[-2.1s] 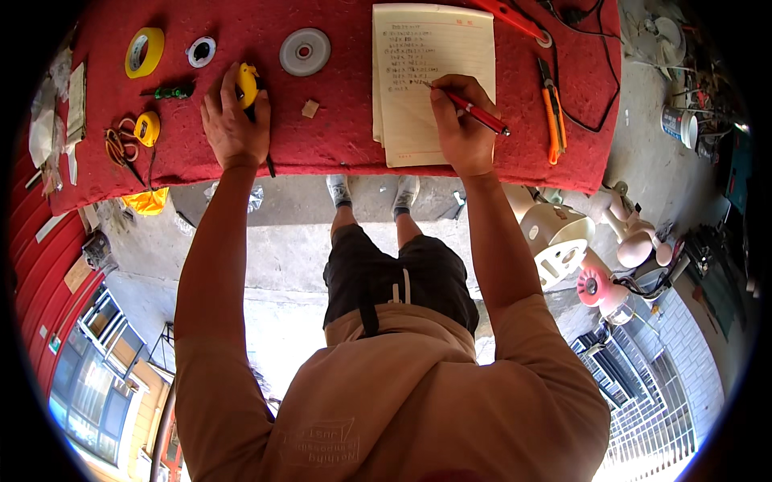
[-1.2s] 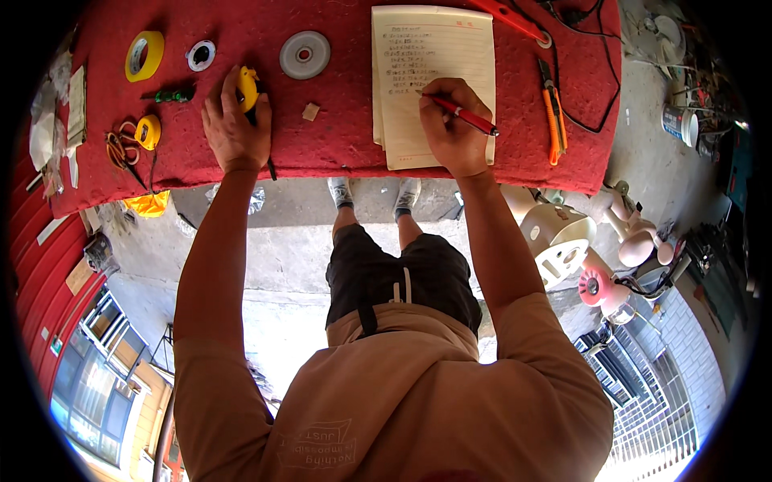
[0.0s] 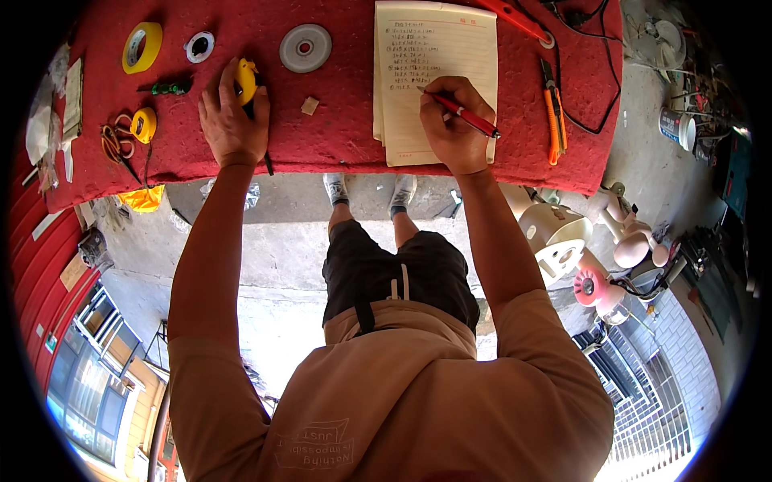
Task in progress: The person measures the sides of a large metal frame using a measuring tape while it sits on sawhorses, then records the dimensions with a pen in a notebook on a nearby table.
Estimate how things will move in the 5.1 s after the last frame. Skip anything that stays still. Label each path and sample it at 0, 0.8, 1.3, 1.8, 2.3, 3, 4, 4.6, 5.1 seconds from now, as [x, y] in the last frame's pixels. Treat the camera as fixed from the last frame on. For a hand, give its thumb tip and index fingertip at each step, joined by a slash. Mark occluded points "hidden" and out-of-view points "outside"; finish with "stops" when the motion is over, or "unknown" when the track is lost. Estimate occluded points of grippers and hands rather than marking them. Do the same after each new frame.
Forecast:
right hand: [425, 99]/[432, 93] [424, 97]/[430, 94] [423, 97]/[429, 94] [423, 96]/[428, 93] [425, 95]/[430, 92] [428, 95]/[432, 93] [437, 97]/[441, 95] stops

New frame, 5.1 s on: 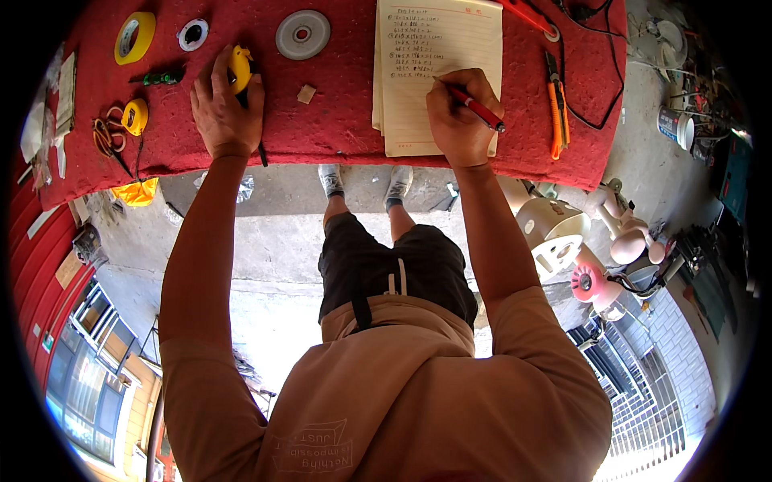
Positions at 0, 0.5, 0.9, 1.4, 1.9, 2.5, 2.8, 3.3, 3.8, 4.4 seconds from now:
red pen: [472, 104] [483, 103] [509, 92] [483, 108] [479, 107] [483, 108] [484, 107] [484, 107] [488, 109] [498, 113]
right hand: [441, 86]/[446, 85] [448, 84]/[453, 83] [467, 78]/[476, 72] [450, 93]/[454, 89] [448, 90]/[453, 87] [451, 91]/[456, 87] [451, 91]/[456, 87] [454, 90]/[459, 87] [456, 90]/[460, 87] [463, 90]/[469, 87]

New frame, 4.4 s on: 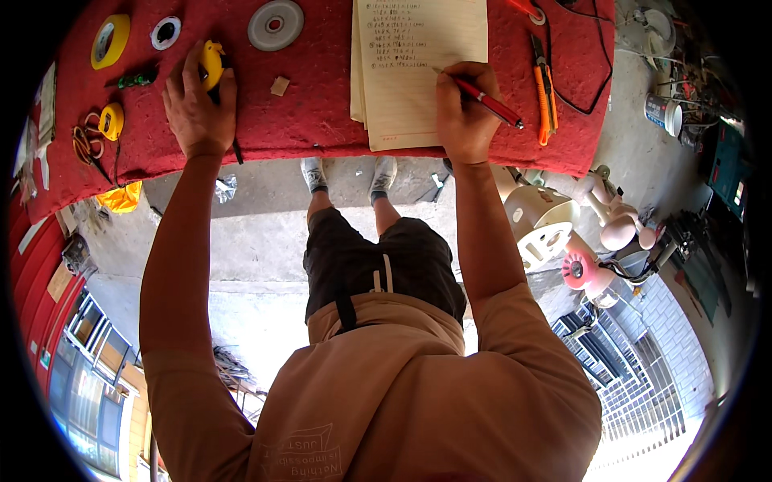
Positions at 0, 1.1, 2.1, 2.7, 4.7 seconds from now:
red pen: [482, 99] [464, 93] [529, 95] [478, 95] hidden
yellow and black tape measure: [212, 65] [213, 65] [225, 57] [226, 145] [326, 333]
left hand: [228, 69]/[203, 41] [230, 69]/[205, 41] [241, 65]/[213, 35] [247, 153]/[206, 127] [321, 336]/[338, 329]
right hand: [445, 75]/[451, 73] [430, 76]/[436, 73] [528, 84]/[533, 70] [477, 109]/[492, 109] outside

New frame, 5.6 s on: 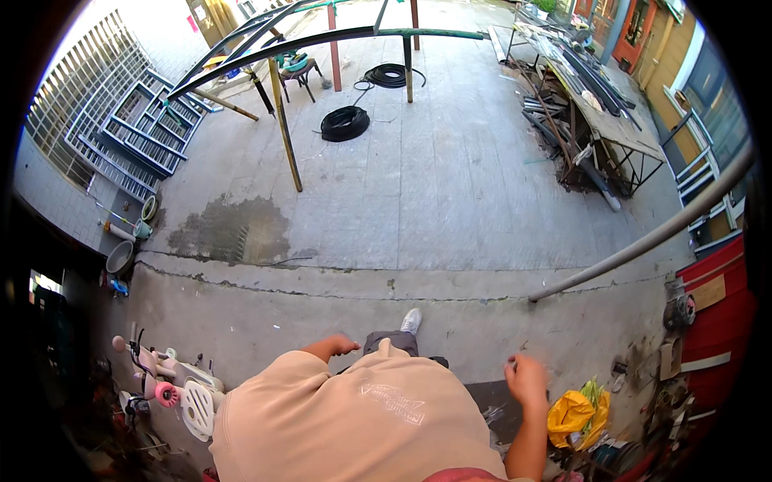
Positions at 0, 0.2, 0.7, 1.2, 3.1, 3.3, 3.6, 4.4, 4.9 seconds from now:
yellow and black tape measure: [377, 314] [382, 311] [373, 277] [393, 277] hidden [462, 115] [461, 104] [456, 93] [453, 87]
left hand: [362, 347]/[347, 355] [390, 314]/[375, 320] [379, 278]/[365, 292] [401, 272]/[394, 288] [458, 137]/[455, 150] [467, 111]/[460, 123] [467, 101]/[462, 112] [488, 104]/[488, 116] [454, 82]/[453, 93]
right hand: [507, 367]/[513, 362] [495, 397]/[500, 399] [497, 374]/[496, 379] [524, 288]/[526, 294] [537, 143]/[536, 146] [557, 161]/[556, 165] [554, 146]/[554, 150] [516, 80]/[516, 83] [525, 94]/[526, 94]

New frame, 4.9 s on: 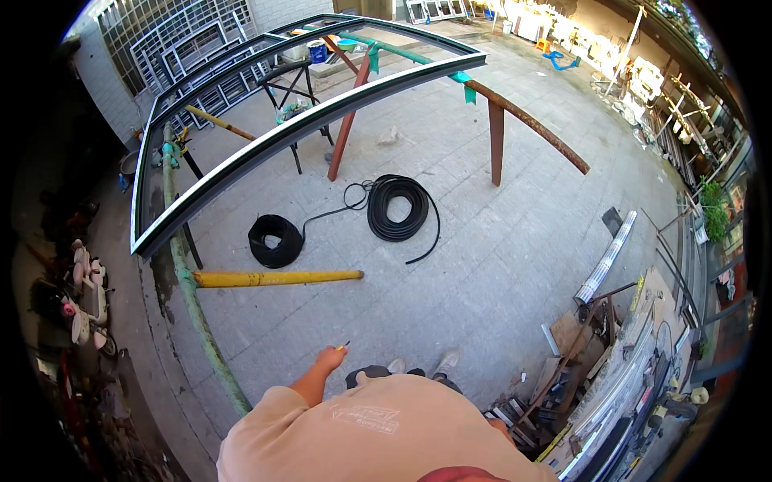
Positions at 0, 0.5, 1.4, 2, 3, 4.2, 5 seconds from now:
left hand: [346, 348]/[336, 354] [365, 368]/[355, 378] [351, 327]/[346, 340] [354, 331]/[350, 343] [478, 257]/[465, 265] [544, 216]/[538, 225] [526, 170]/[524, 183]
right hand: [475, 426]/[480, 425] [502, 351]/[501, 354] [486, 326]/[484, 328] [503, 312]/[502, 317] [559, 336]/[555, 342] [600, 231]/[599, 231] [569, 162]/[569, 162]

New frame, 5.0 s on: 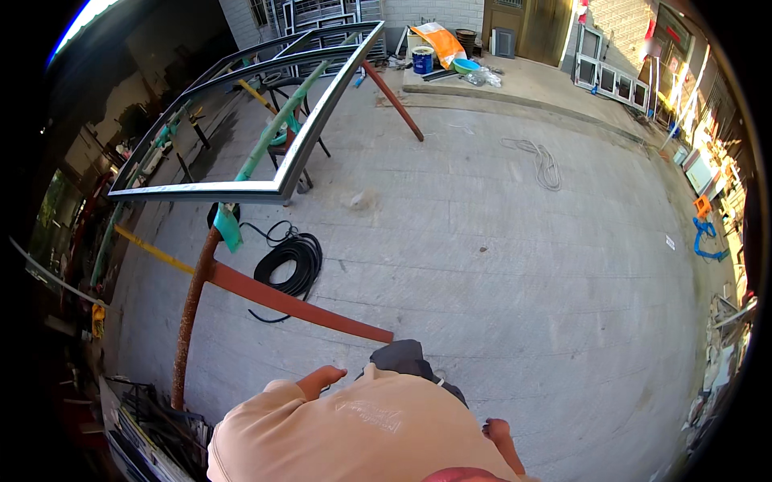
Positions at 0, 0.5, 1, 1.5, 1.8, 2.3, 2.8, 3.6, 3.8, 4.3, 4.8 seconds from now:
yellow and black tape measure: hidden hidden [395, 228] [411, 169] [420, 139] [432, 98] [427, 67] [408, 43] [407, 43] [404, 35] [400, 7]
left hand: [349, 372]/[337, 378] [397, 306]/[387, 316] [403, 227]/[392, 240] [419, 249]/[416, 260] [413, 191]/[409, 208] [433, 93]/[432, 102] [431, 63]/[425, 70] [409, 42]/[406, 44] [408, 43]/[404, 46] [401, 33]/[398, 35] [356, 17]/[354, 18]
right hand: [484, 423]/[486, 421] [519, 344]/[518, 347] [521, 311]/[523, 309] [508, 176]/[507, 180] [508, 176]/[509, 182] [515, 169]/[515, 173] [446, 63]/[444, 65] [411, 45]/[403, 45] [411, 43]/[400, 45] [409, 39]/[401, 43] [400, 28]/[401, 30]

